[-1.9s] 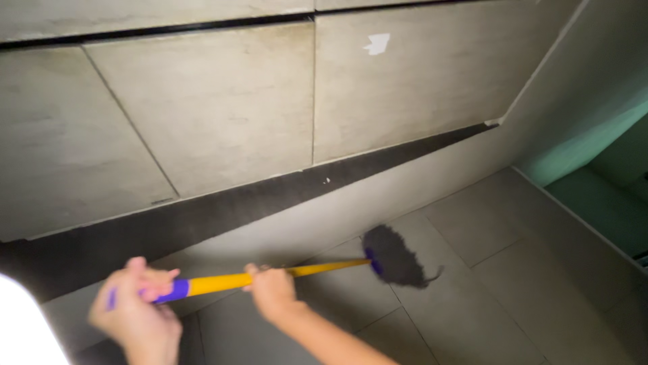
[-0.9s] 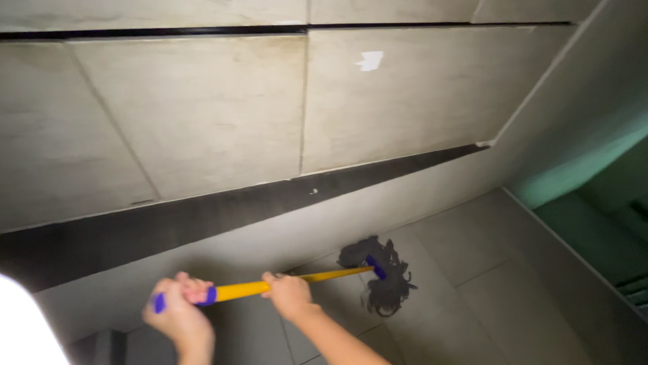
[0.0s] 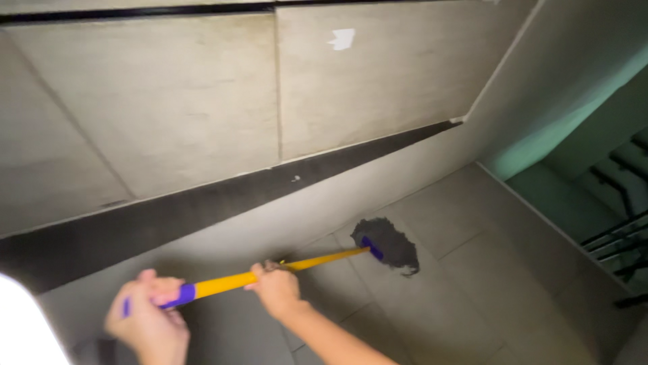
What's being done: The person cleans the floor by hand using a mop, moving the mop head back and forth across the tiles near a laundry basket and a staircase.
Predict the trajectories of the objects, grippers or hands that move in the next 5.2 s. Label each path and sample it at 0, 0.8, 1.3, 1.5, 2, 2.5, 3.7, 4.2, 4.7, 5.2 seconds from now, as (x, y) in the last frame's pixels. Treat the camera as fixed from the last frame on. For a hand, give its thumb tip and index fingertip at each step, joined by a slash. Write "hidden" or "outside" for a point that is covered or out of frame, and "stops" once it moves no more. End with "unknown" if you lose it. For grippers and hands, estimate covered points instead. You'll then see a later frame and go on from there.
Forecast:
yellow-handled string mop: (292, 267) (178, 328) (328, 274) (360, 262) (296, 287) (132, 342) (353, 280) (259, 304) (141, 338) (204, 321)
left hand: (146, 279)/(152, 297) outside (221, 315)/(236, 327) (296, 288)/(307, 294) (157, 303)/(173, 319) outside (287, 299)/(299, 314) (87, 325)/(106, 348) outside outside
right hand: (247, 287)/(258, 273) outside/(115, 345) (292, 303)/(296, 290) (339, 284)/(341, 269) (254, 304)/(272, 280) (56, 364)/(97, 336) (334, 296)/(343, 276) (221, 319)/(246, 290) outside/(98, 332) (134, 356)/(160, 332)

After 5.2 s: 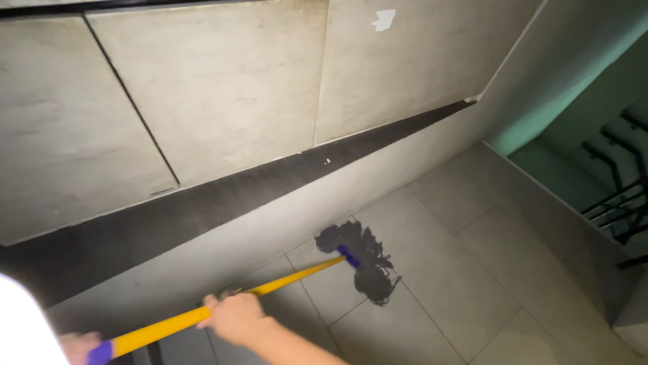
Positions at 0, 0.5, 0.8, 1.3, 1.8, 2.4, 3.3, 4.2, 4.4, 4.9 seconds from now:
yellow-handled string mop: (261, 290) (355, 250) (347, 251) (199, 279) (147, 285) (296, 251) (172, 298) (241, 265) (287, 252) (233, 275)
left hand: (20, 339)/(49, 351) (285, 272)/(296, 284) (273, 268)/(277, 290) outside outside (210, 272)/(220, 282) outside (93, 273)/(97, 289) (200, 268)/(209, 278) (49, 302)/(58, 321)
right hand: (198, 326)/(216, 304) (329, 270)/(336, 257) (319, 267)/(327, 254) (156, 298)/(178, 283) (109, 297)/(128, 280) (281, 264)/(283, 253) (119, 319)/(133, 303) (216, 276)/(223, 267) (277, 264)/(280, 254) (207, 289)/(217, 275)

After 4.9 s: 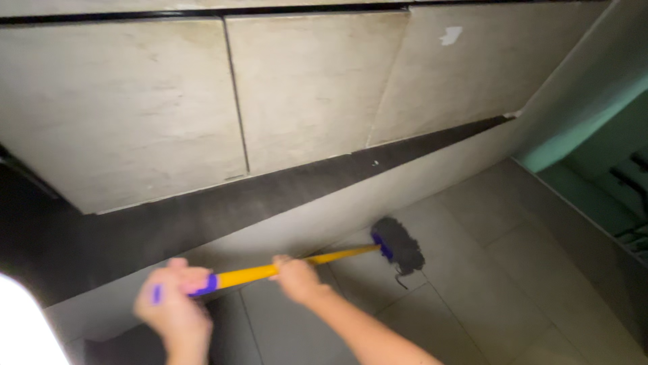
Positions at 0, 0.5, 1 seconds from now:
yellow-handled string mop: (306, 262) (189, 301) (292, 270)
left hand: (173, 268)/(183, 285) outside (160, 290)/(169, 300)
right hand: (272, 276)/(280, 264) (131, 316)/(144, 300) (261, 289)/(263, 278)

